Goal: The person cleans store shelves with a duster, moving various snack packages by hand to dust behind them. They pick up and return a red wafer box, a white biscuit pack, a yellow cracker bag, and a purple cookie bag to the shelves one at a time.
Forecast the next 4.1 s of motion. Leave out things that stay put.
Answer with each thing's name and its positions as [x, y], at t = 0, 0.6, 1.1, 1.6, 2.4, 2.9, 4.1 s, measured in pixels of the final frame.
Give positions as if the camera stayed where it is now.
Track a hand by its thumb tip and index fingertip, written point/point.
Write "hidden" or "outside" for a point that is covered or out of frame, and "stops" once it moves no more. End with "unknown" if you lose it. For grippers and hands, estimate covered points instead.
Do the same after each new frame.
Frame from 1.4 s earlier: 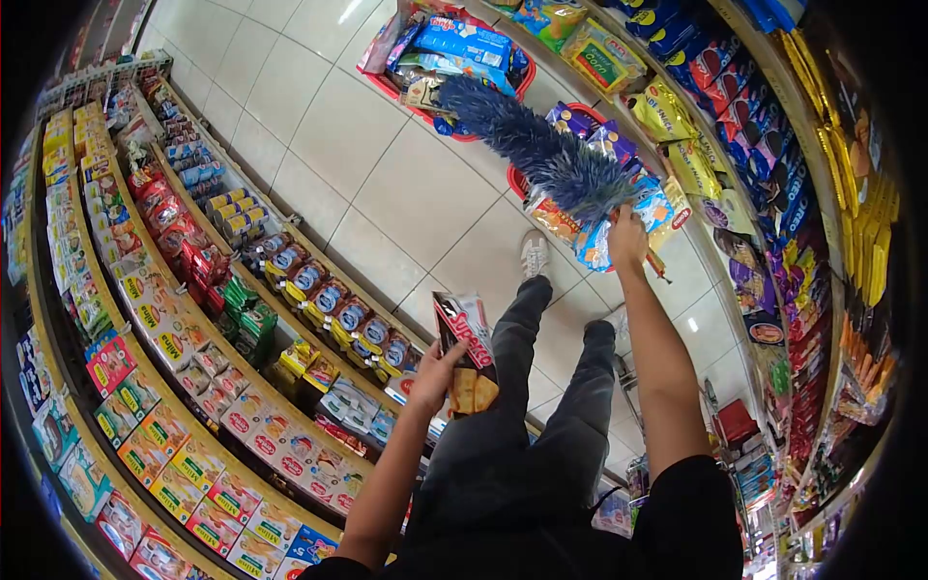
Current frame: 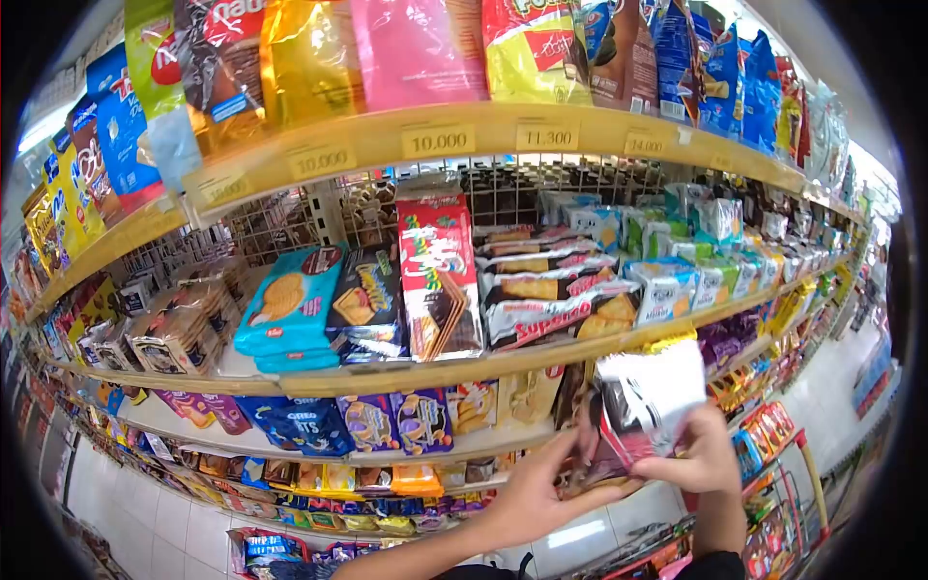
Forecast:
black and white Superco biscuit pack: [638, 413] [561, 194] [521, 216] [532, 218] [520, 191] [559, 319] [297, 511]
left hand: [606, 496]/[590, 433] [453, 534]/[449, 517] [446, 544]/[441, 532] [455, 543]/[448, 530] [463, 531]/[452, 506] [525, 377]/[496, 309] [307, 571]/[275, 544]
right hand: [637, 471]/[643, 411] [594, 204]/[585, 177] [536, 215]/[514, 187] [544, 221]/[528, 199] [537, 185]/[532, 158] [617, 294]/[592, 264] [504, 233]/[501, 226]

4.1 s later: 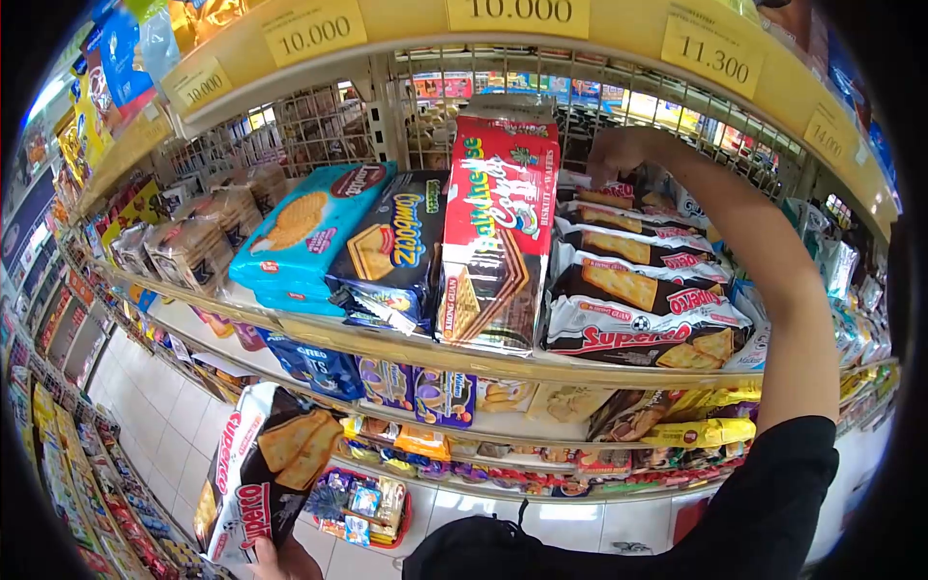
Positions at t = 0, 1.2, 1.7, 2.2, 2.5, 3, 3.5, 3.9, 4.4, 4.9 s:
black and white Superco biscuit pack: [265, 471] [318, 407] [519, 316] [617, 252] [671, 201] [631, 115] [610, 170] [621, 185] [646, 190] hidden
left hand: [255, 541]/[236, 498] [269, 506]/[226, 440] [401, 403]/[338, 296] [597, 304]/[563, 226] [645, 282]/[601, 110] [244, 505]/[188, 474] [248, 546]/[219, 532] [256, 531]/[230, 516] [248, 519]/[229, 501] [199, 545]/[194, 536]
right hand: [597, 192]/[595, 183] [606, 190]/[608, 191] [615, 178]/[630, 182] [774, 263]/[714, 163] [734, 240]/[726, 163] [649, 146]/[650, 105] [638, 183]/[620, 151] [619, 181]/[608, 171] [597, 158]/[601, 159] [423, 489]/[437, 471]

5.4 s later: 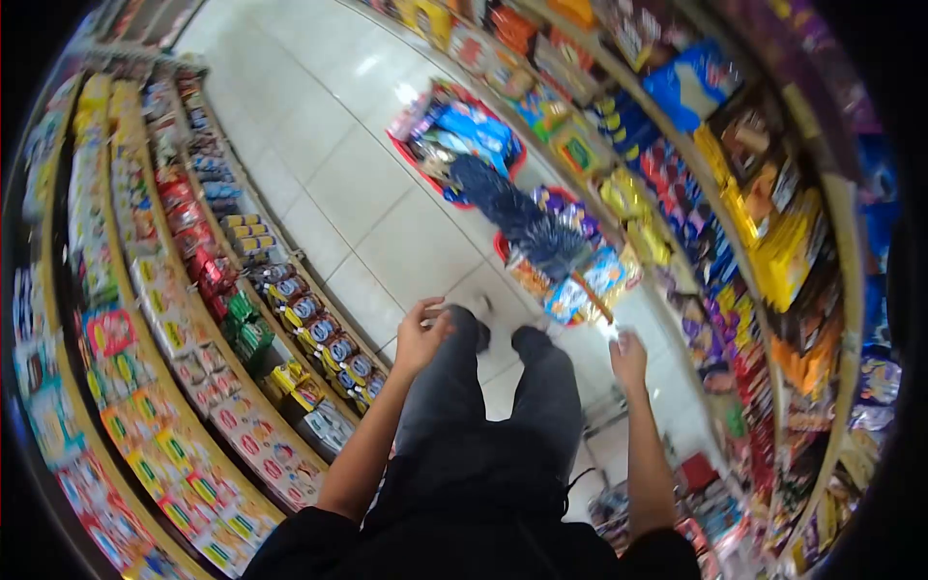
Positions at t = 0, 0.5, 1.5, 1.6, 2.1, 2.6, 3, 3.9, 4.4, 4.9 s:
blue feather duster: [525, 222] [519, 216] [564, 425] [566, 422] [582, 365] [702, 485] [705, 537] [740, 546] [739, 560] outside
blue and white Gery cracker pack: [605, 271] [605, 271] [605, 271] [604, 263] [654, 347] [661, 526] outside outside [776, 570] hidden
left hand: [445, 316]/[440, 304] [412, 267]/[413, 261] [605, 272]/[601, 249] [604, 266]/[600, 244] [612, 350]/[617, 362] [677, 520]/[675, 521] outside outside [772, 579]/[794, 555] unknown
right hand: [613, 342]/[622, 330] [573, 290]/[582, 289] [489, 465]/[480, 472] [492, 467]/[484, 475] [539, 501]/[531, 501] [579, 574]/[572, 560] outside outside outside outside

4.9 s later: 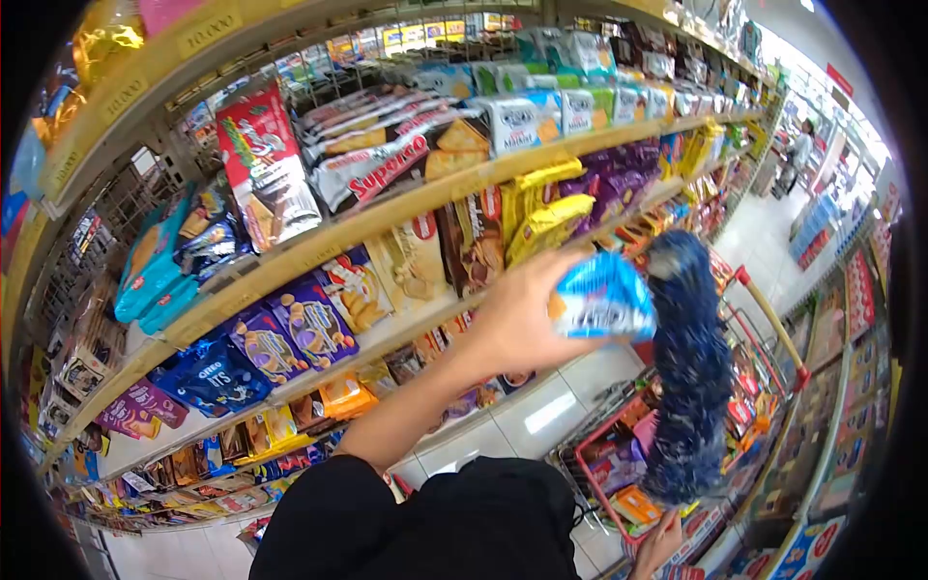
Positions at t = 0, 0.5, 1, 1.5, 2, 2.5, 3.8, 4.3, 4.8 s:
blue feather duster: [689, 370] [705, 394] [709, 400] [684, 357] [676, 362] [689, 368] [334, 547] [349, 532] [330, 564]
blue and white Gery cracker pack: [602, 300] [516, 48] [509, 66] [497, 81] [497, 86] [502, 92] stops
blue and white Gery cracker pack: [383, 533] [383, 533] [383, 533] [383, 533] [383, 533] [383, 533] [383, 533] [379, 534] [344, 561]
left hand: [598, 335]/[587, 252] [511, 63]/[488, 30] [506, 84]/[480, 58] [513, 88]/[486, 71] [513, 92]/[488, 83] [528, 76]/[506, 70] outside [383, 538]/[371, 536] [345, 559]/[348, 553]
right hand: [670, 514]/[661, 525] [662, 530]/[652, 540] [662, 540]/[649, 549] [654, 511]/[641, 524] [653, 511]/[640, 522] [656, 514]/[655, 513] [425, 574]/[440, 573] [421, 574]/[428, 579] outside

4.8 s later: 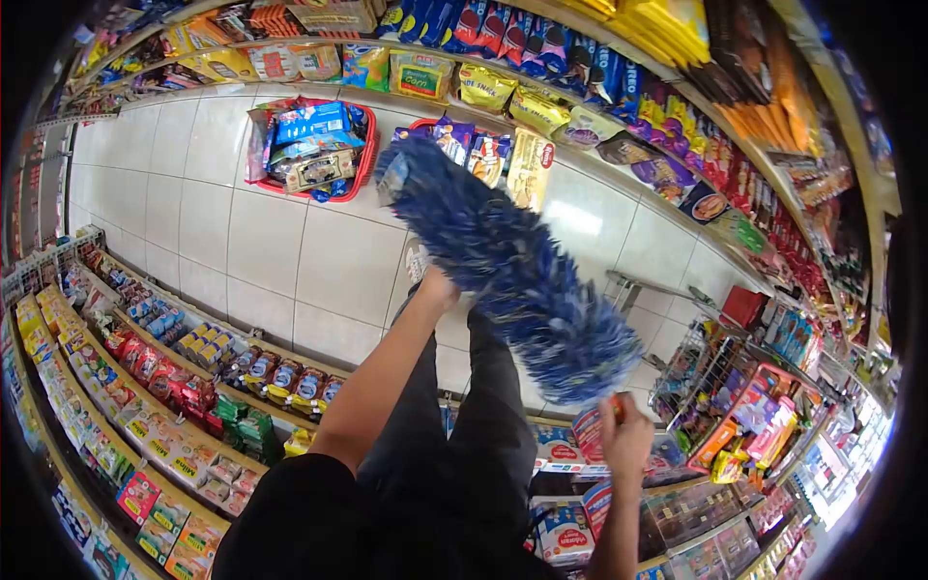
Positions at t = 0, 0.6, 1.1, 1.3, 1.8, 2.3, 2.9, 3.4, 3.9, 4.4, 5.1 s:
blue feather duster: [508, 268] [495, 203] [375, 270] [615, 192] [443, 336] [393, 196] [375, 169] stops
blue and white Gery cracker pack: [453, 249] [365, 483] [452, 536] [485, 552] [384, 406] [352, 346] [395, 265] hidden hidden hidden hidden
left hand: [462, 241]/[472, 233] [331, 423]/[413, 382] [426, 506]/[510, 453] [481, 513]/[434, 448] [439, 380]/[380, 346] [346, 346]/[347, 347] [380, 281]/[390, 284] [839, 398]/[855, 323] unknown
right hand: [603, 401]/[615, 405] [657, 442]/[657, 435] [633, 453]/[640, 433] [670, 443]/[669, 424] [624, 447]/[629, 430] [473, 251]/[488, 247] [441, 242]/[441, 242] unknown

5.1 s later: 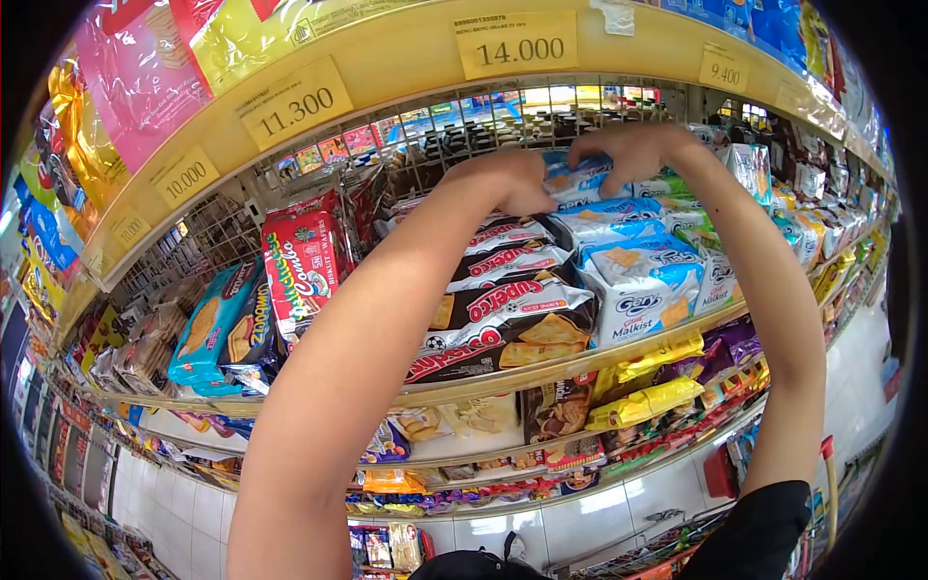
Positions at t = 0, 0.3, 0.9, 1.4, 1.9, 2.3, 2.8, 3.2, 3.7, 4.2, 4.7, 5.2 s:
blue feather duster: [315, 558] [315, 558] [315, 558] [315, 558] [315, 558] [321, 560] [374, 577] outside [482, 579] [429, 575] [361, 577] outside
gold Roma Sandwich biscuit pack: [405, 547] [405, 547] [405, 547] [405, 547] [405, 547] [405, 547] [405, 547] [404, 542] [399, 550] [389, 579] outside outside
left hand: [553, 207]/[537, 176] [558, 203]/[557, 184] [573, 258]/[561, 240] outside outside outside outside [417, 559]/[387, 553] [413, 564]/[389, 564] outside outside outside
right hand: [611, 199]/[579, 159] [594, 201]/[594, 179] [585, 201]/[584, 192] [584, 433]/[590, 345] outside [363, 573]/[364, 562] outside outside outside outside outside outside

